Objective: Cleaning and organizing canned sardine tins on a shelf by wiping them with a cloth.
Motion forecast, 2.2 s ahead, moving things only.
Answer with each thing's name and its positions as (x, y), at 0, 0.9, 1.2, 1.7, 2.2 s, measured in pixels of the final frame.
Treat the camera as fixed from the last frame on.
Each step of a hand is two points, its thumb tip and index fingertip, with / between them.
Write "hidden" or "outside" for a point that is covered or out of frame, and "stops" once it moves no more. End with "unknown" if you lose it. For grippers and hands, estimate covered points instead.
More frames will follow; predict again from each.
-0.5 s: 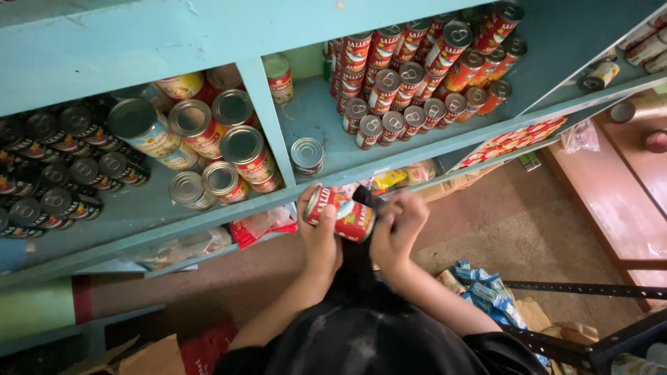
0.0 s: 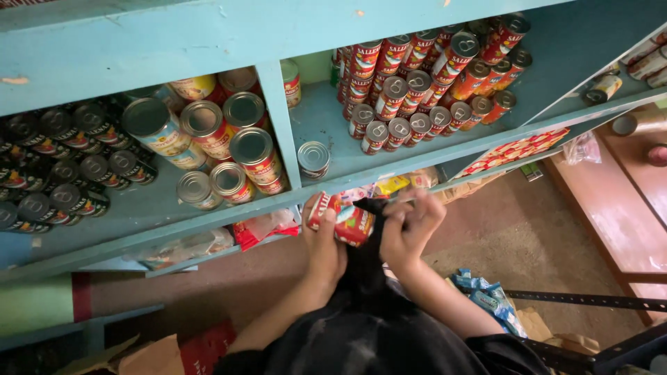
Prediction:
red sardine can: (341, 219) (334, 209) (334, 210) (340, 215) (356, 235)
black cloth: (368, 240) (362, 228) (360, 230) (365, 245) (386, 227)
left hand: (328, 208)/(318, 195) (320, 199)/(310, 189) (320, 202)/(311, 190) (331, 207)/(314, 187) (367, 229)/(357, 209)
right hand: (399, 206)/(420, 193) (386, 213)/(401, 205) (388, 213)/(398, 206) (396, 207)/(411, 195) (398, 189)/(409, 185)

